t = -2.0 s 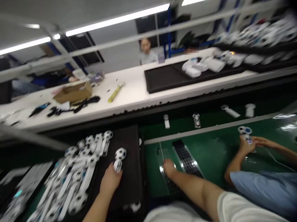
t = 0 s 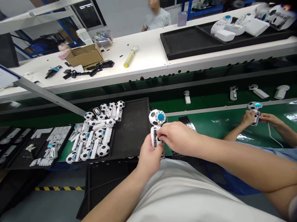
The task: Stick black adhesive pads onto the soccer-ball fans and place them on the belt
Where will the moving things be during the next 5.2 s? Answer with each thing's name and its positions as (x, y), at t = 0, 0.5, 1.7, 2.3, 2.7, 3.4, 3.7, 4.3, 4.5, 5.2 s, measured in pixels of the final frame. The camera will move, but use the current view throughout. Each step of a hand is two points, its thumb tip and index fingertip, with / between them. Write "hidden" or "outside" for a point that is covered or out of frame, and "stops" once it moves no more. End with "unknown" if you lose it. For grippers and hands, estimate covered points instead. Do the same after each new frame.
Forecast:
soccer-ball fan: (156, 128) (156, 131) (178, 100) stops
soccer-ball fan: hidden hidden (108, 112) (114, 121) (121, 130) (150, 127) (148, 125) (145, 126) (148, 128) (171, 119)
left hand: (163, 144)/(160, 138) (162, 143)/(160, 138) (110, 119)/(98, 116) unknown
right hand: (163, 137)/(163, 142) (161, 137)/(163, 137) (164, 122)/(165, 122) unknown

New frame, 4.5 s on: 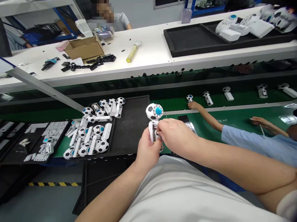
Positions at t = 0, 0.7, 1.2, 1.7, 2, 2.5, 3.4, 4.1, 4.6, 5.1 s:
soccer-ball fan: (154, 124) (171, 117) (183, 97) stops
soccer-ball fan: hidden hidden hidden (150, 76) (135, 79) (141, 124) (157, 119) (154, 124) (164, 118) (250, 114)
left hand: (161, 137)/(158, 131) (127, 121)/(122, 120) unknown
right hand: (161, 131)/(161, 134) (170, 115)/(170, 117) (167, 127)/(168, 127) (162, 126)/(163, 125) (160, 125)/(162, 124) (159, 119)/(159, 118) (164, 127)/(161, 131) (161, 132)/(164, 135) (160, 123)/(160, 125) (169, 114)/(170, 114)

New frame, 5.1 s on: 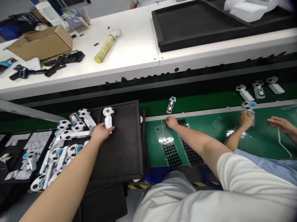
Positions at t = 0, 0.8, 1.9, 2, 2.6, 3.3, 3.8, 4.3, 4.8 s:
soccer-ball fan: (108, 117) (95, 189) hidden hidden hidden hidden hidden hidden (162, 120)
soccer-ball fan: hidden hidden (71, 176) (71, 176) (71, 176) (71, 176) (71, 176) (71, 176) (78, 161)
left hand: (115, 127)/(110, 126) (117, 187)/(118, 174) (143, 196)/(138, 166) (143, 197)/(138, 167) (143, 200)/(137, 170) (144, 197)/(137, 169) (148, 217)/(136, 183) (135, 189)/(141, 165) (88, 166)/(74, 164)
right hand: (164, 120)/(166, 119) (173, 113)/(172, 111) (145, 193)/(140, 198) (145, 194)/(140, 202) (146, 191)/(141, 200) (144, 182)/(151, 189) outside/(124, 208) (139, 202)/(133, 168) (164, 111)/(165, 111)

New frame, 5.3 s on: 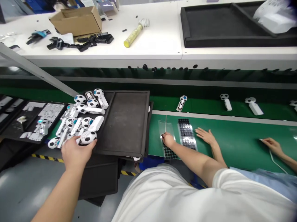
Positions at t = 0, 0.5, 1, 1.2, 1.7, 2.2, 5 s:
soccer-ball fan: (88, 136) (127, 124) (124, 138) (135, 141) (151, 144) (149, 144) (208, 112)
left hand: (96, 139)/(81, 137) (129, 129)/(119, 119) (126, 140)/(124, 137) (138, 141)/(137, 137) (151, 157)/(150, 140) (150, 160)/(148, 142) unknown
right hand: (159, 136)/(160, 136) (156, 134)/(158, 133) (159, 135)/(159, 132) (152, 139)/(153, 140) (156, 154)/(151, 156) (154, 154)/(152, 158) (166, 155)/(164, 155)

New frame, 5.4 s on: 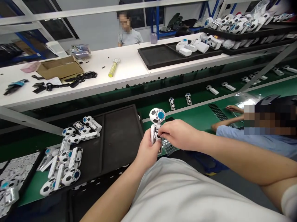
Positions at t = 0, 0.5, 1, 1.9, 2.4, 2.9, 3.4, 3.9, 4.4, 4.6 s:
soccer-ball fan: (156, 126) (166, 112) (177, 107) (170, 101) stops
soccer-ball fan: (73, 168) (73, 168) (73, 168) (73, 168) (71, 168) (112, 144) (129, 137) (145, 135) (146, 130) (147, 130)
left hand: (159, 140)/(157, 130) (159, 140)/(156, 130) (158, 140)/(157, 131) (109, 148)/(96, 146) (84, 166)/(72, 175) (115, 141)/(104, 141) (134, 139)/(131, 139) (149, 139)/(145, 134) (150, 140)/(148, 133) (150, 141)/(148, 134)

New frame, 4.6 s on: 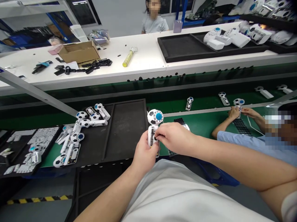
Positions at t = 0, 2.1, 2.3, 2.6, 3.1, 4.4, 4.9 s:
soccer-ball fan: (154, 128) (185, 101) stops
soccer-ball fan: (94, 123) hidden hidden hidden (165, 128) (167, 125) (165, 129)
right hand: (160, 136)/(158, 140) (165, 139)/(165, 136) unknown

